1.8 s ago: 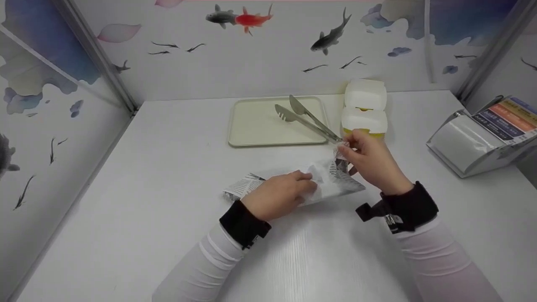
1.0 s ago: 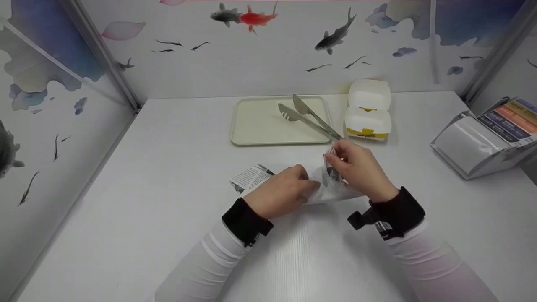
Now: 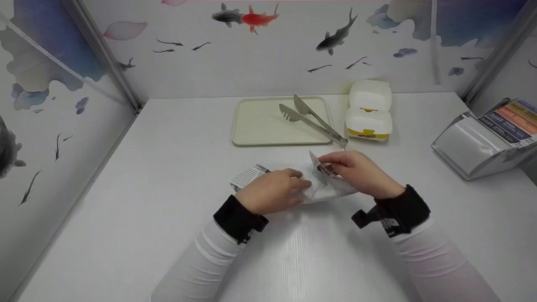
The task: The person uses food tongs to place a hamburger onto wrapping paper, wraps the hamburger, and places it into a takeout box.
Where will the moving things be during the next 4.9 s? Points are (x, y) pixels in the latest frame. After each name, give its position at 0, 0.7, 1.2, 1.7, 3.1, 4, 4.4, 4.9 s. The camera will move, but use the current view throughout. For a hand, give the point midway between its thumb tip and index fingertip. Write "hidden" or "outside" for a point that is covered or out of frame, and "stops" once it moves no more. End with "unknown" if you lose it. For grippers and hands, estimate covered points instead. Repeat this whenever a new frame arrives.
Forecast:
hamburger in white wrapping paper: (310, 185) (311, 184) (305, 185) (301, 186) (300, 188) (306, 189) (309, 191) (309, 197)
left hand: (309, 193) (308, 194) (300, 194) (301, 177) (296, 179) (301, 195) (306, 195) (314, 190)
right hand: (327, 164) (323, 168) (317, 179) (313, 182) (314, 185) (345, 191) (342, 184) (348, 189)

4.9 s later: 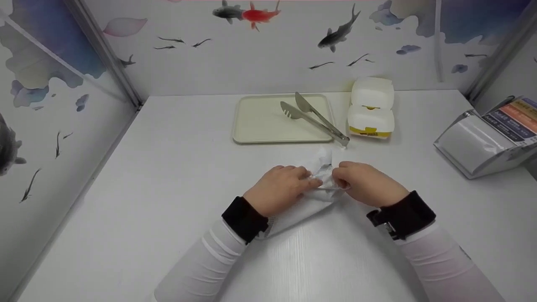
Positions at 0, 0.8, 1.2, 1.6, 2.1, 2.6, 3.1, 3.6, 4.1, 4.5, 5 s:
hamburger in white wrapping paper: (310, 195) (310, 196) (314, 197) (319, 203) (320, 204) (321, 202) (321, 199) (319, 195) (317, 195) (309, 193) (308, 191)
left hand: (315, 189) (310, 190) (314, 199) (318, 205) (318, 207) (319, 208) (321, 207) (320, 204) (318, 201) (277, 170) (255, 188)
right hand: (349, 188) (344, 188) (349, 156) (348, 170) (352, 175) (352, 178) (359, 156) (347, 173) (339, 184) stops

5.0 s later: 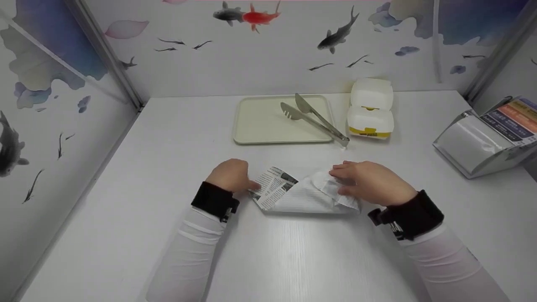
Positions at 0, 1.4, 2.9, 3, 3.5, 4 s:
hamburger in white wrapping paper: (309, 191) (309, 190) (318, 185) stops
left hand: (255, 188) (261, 181) (312, 171) (316, 178) (319, 180) (319, 183)

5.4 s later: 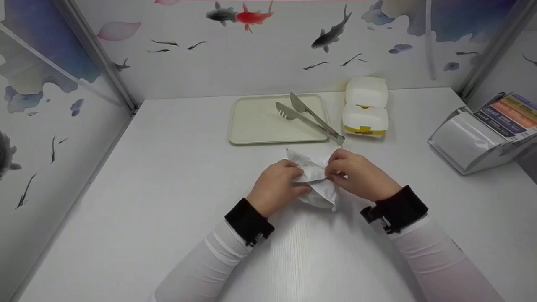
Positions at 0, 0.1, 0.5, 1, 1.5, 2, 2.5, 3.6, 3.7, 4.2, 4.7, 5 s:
left hand: (310, 183) (310, 184) (302, 179) (288, 178) (293, 192) (291, 157) (299, 179) (300, 188) (299, 189) (288, 180) (302, 169) (312, 179)
right hand: (331, 178) (329, 177) (327, 181) (328, 181) (334, 180) (333, 179) (331, 178) (323, 192) (325, 192) (334, 191) (329, 184) (326, 187)

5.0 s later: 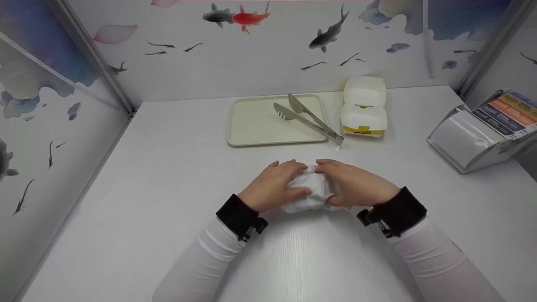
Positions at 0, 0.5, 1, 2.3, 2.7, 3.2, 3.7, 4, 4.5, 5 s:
hamburger in white wrapping paper: (311, 188) (313, 190) (317, 189) (323, 188) (320, 189) (314, 193) stops
left hand: (311, 180) (315, 182) (315, 184) (314, 185) (313, 185) (307, 183) (317, 196) (318, 197) (313, 197) (312, 197)
right hand: (325, 187) (326, 186) (326, 186) (349, 159) (332, 179) (332, 192) (335, 181) (334, 185) (336, 182) (438, 124)

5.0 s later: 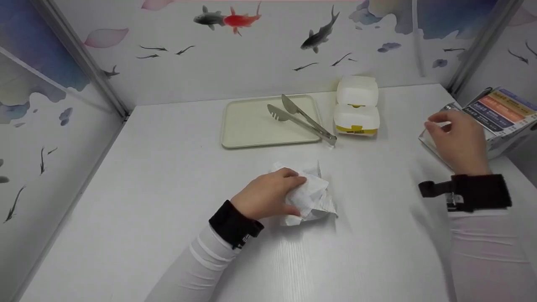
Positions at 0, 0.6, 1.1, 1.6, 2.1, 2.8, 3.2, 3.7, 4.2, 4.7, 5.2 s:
roll of colored stickers on white backing: (482, 120) (482, 120) (471, 124) (469, 124) (469, 124) (464, 126) stops
right hand: (428, 122) (491, 124) (479, 132) (474, 137) (465, 140) (456, 139) (462, 140) (502, 127) (488, 130) (488, 133) (489, 137)

